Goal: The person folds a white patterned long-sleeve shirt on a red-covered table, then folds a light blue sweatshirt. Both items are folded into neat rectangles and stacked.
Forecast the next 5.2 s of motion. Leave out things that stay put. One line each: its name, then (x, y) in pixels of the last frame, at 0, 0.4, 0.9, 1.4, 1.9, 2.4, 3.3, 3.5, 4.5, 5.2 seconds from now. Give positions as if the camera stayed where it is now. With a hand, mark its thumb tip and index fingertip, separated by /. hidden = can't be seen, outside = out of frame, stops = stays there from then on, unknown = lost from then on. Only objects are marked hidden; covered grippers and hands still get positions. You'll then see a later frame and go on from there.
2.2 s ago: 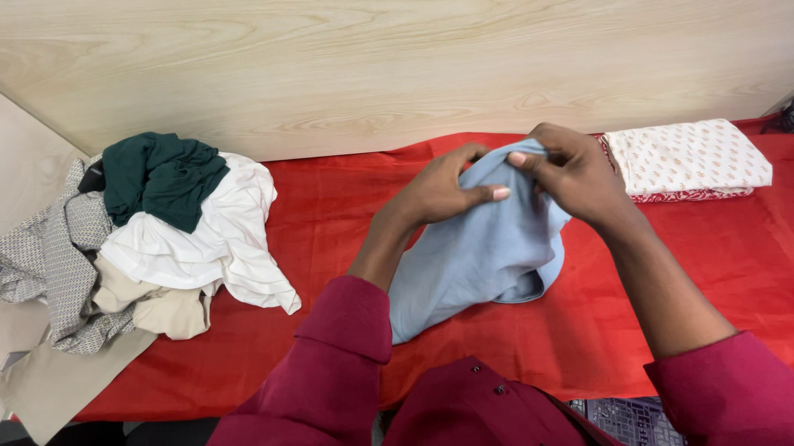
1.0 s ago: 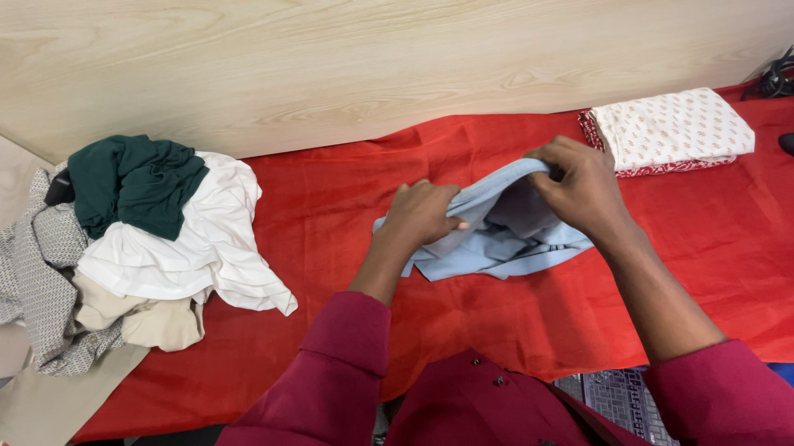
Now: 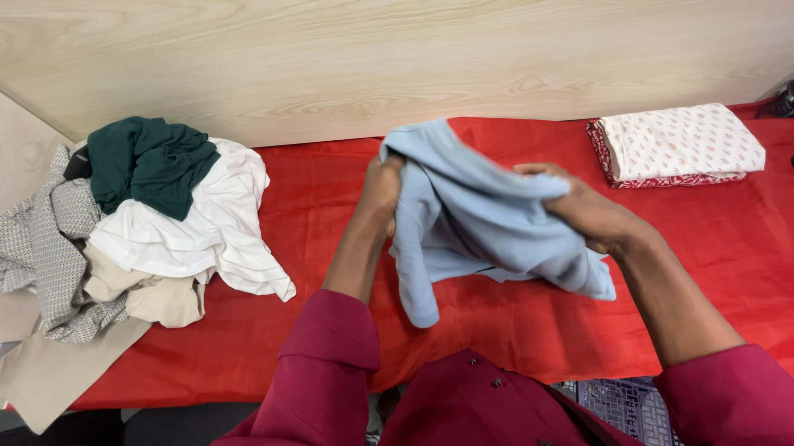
light blue shirt: (484, 221) (486, 201) (522, 177) (453, 207) (445, 197) (439, 187) (443, 200) (441, 204) (442, 206) (480, 222)
left hand: (406, 150)/(425, 149) (433, 152)/(445, 139) (455, 130)/(484, 127) (390, 218)/(373, 215) (398, 254)/(386, 252) (333, 174)/(347, 179) (450, 249)/(441, 225) (501, 254)/(485, 224) (493, 234)/(477, 210) (472, 193)/(471, 176)
right hand: (530, 197)/(517, 174) (517, 191)/(502, 176) (606, 91)/(610, 62) (552, 185)/(570, 165) (451, 258)/(449, 266) (540, 199)/(532, 201) (526, 239)/(529, 219) (517, 228)/(508, 213) (566, 180)/(559, 186) (549, 231)/(545, 175)

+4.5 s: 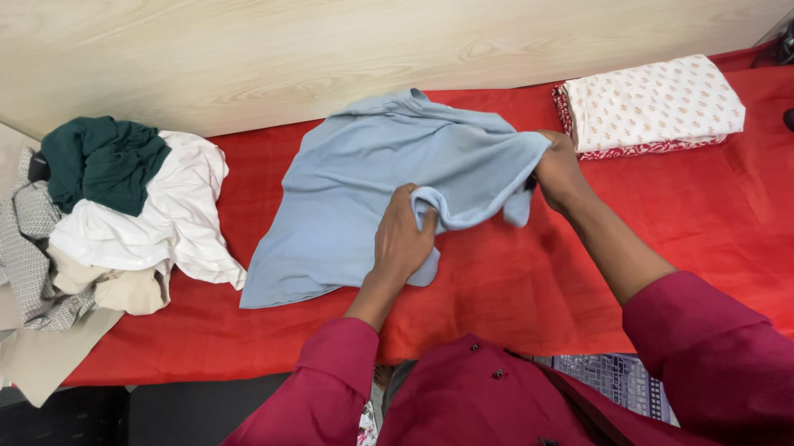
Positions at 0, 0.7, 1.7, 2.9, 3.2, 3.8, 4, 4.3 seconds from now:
light blue shirt: (391, 186) (422, 200) (452, 141) (460, 206) (469, 200) (466, 221) (465, 222) (474, 215)
left hand: (436, 210)/(420, 187) (413, 170)/(412, 152) (317, 174)/(320, 150) (323, 277)/(341, 273) (319, 254)/(324, 238) (324, 330)/(321, 315) (338, 315)/(340, 303) (363, 298)/(365, 282)
right hand: (523, 145)/(517, 151) (486, 204)/(487, 144) (597, 155)/(589, 137) (625, 237)/(600, 226) (641, 179)/(614, 170) (621, 287)/(611, 266) (629, 276)/(616, 262) (633, 249)/(630, 251)

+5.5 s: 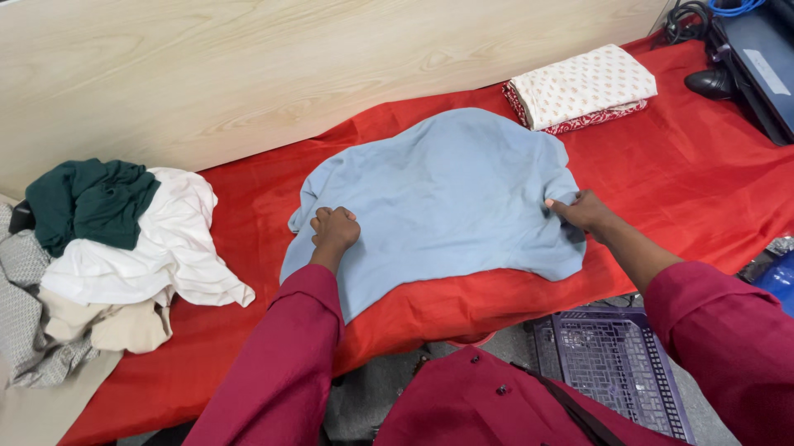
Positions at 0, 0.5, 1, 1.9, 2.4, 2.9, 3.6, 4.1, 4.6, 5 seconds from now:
light blue shirt: (437, 201) (433, 210) (436, 212) (441, 218) (440, 219) (452, 212) (437, 214) (439, 232) (445, 235) (428, 193)
left hand: (350, 227)/(353, 218) (330, 212)/(314, 199) (312, 226)/(302, 246) (283, 268)/(265, 263) (305, 208)/(297, 202) (357, 177)/(333, 165) (333, 188)/(329, 178) (344, 209)/(326, 192) (337, 189)/(329, 188) (315, 139)/(301, 126)
right hand: (547, 203)/(568, 208) (563, 206)/(567, 202) (552, 196)/(554, 203) (575, 215)/(601, 222) (517, 142)/(526, 148) (487, 129)/(507, 108) (518, 139)/(510, 126) (487, 167)/(485, 148) (499, 147)/(504, 150) (494, 85)/(490, 51)

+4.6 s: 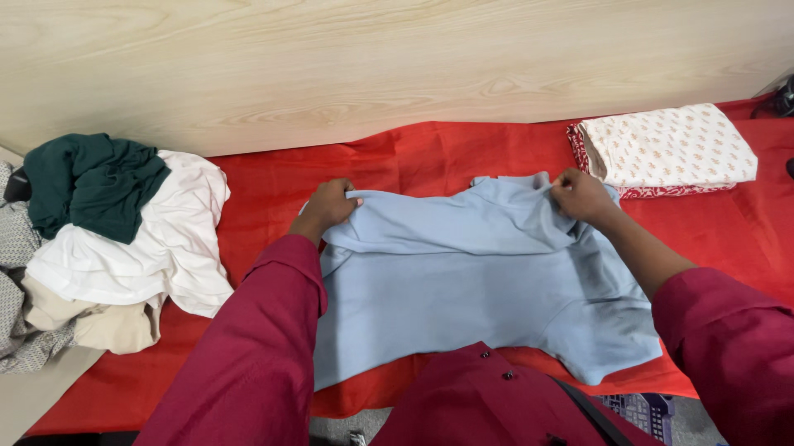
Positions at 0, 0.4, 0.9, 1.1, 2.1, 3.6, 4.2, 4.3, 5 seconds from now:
light blue shirt: (469, 273) (462, 227) (453, 231) (453, 231) (447, 241) (451, 273) (428, 266) stops
left hand: (360, 201)/(351, 195) (345, 138)/(332, 120) (339, 224)/(314, 217) (331, 245)/(307, 247) (298, 293)/(266, 287) (286, 358)/(263, 337) (279, 311)/(275, 299) (281, 292)/(279, 283) (299, 225)/(301, 219)
right hand: (554, 189)/(557, 192) (571, 123)/(578, 82) (572, 211)/(570, 199) (586, 228)/(612, 220) (581, 280)/(594, 275) (623, 316)/(620, 316) (569, 283)/(573, 264) (548, 274)/(550, 257) (371, 218)/(371, 209)

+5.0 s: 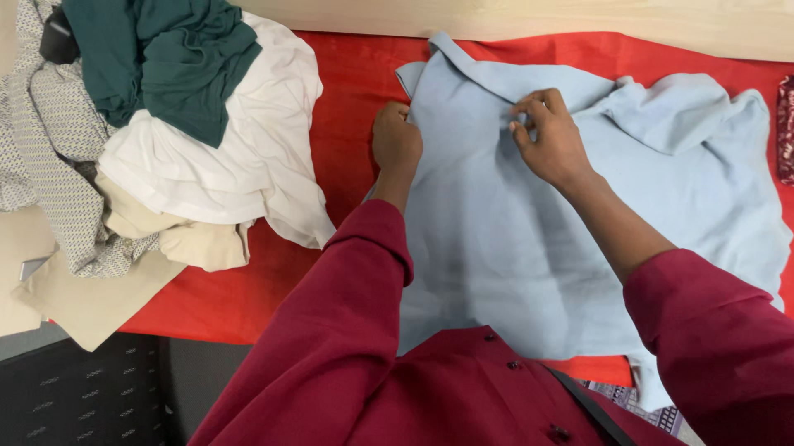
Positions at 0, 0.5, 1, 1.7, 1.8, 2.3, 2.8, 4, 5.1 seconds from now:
light blue shirt: (571, 211) (564, 211) (556, 191) (556, 201) (556, 201) (556, 201) (556, 201) (595, 215) (551, 215)
left hand: (404, 117)/(405, 108) (435, 67)/(430, 70) (394, 27)/outside (448, 96)/(442, 67) (455, 105)/(450, 76) (534, 183)/(533, 156) (672, 241)/(679, 227) outside (558, 251)/(540, 212)
right hand: (515, 130)/(517, 116) (483, 71)/(490, 64) (506, 35)/outside (534, 103)/(537, 72) (548, 114)/(552, 83) (659, 211)/(667, 182) outside outside/(790, 354) (637, 280)/(644, 246)

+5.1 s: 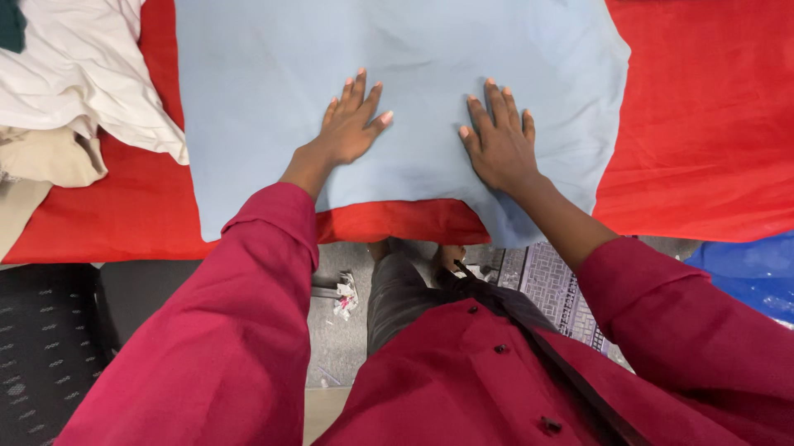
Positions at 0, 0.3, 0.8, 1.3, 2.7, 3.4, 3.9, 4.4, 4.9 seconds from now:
light blue shirt: (397, 87) (397, 87) (397, 87) (397, 87) (384, 115) (386, 88) (386, 66) (382, 52) (411, 61)
left hand: (388, 115)/(377, 84) (291, 135)/(277, 107) (251, 152)/(224, 132) (257, 173)/(233, 158) (243, 237)/(248, 216) (202, 223)/(207, 196) (169, 132)/(173, 136) (188, 128)/(155, 111) (367, 88)/(368, 81)
right hand: (464, 131)/(473, 99) (457, 134)/(467, 102) (499, 147)/(520, 115) (458, 172)/(475, 143) (478, 242)/(472, 213) (551, 220)/(557, 214) (553, 102)/(559, 85) (561, 85)/(591, 63) (584, 98)/(599, 115)

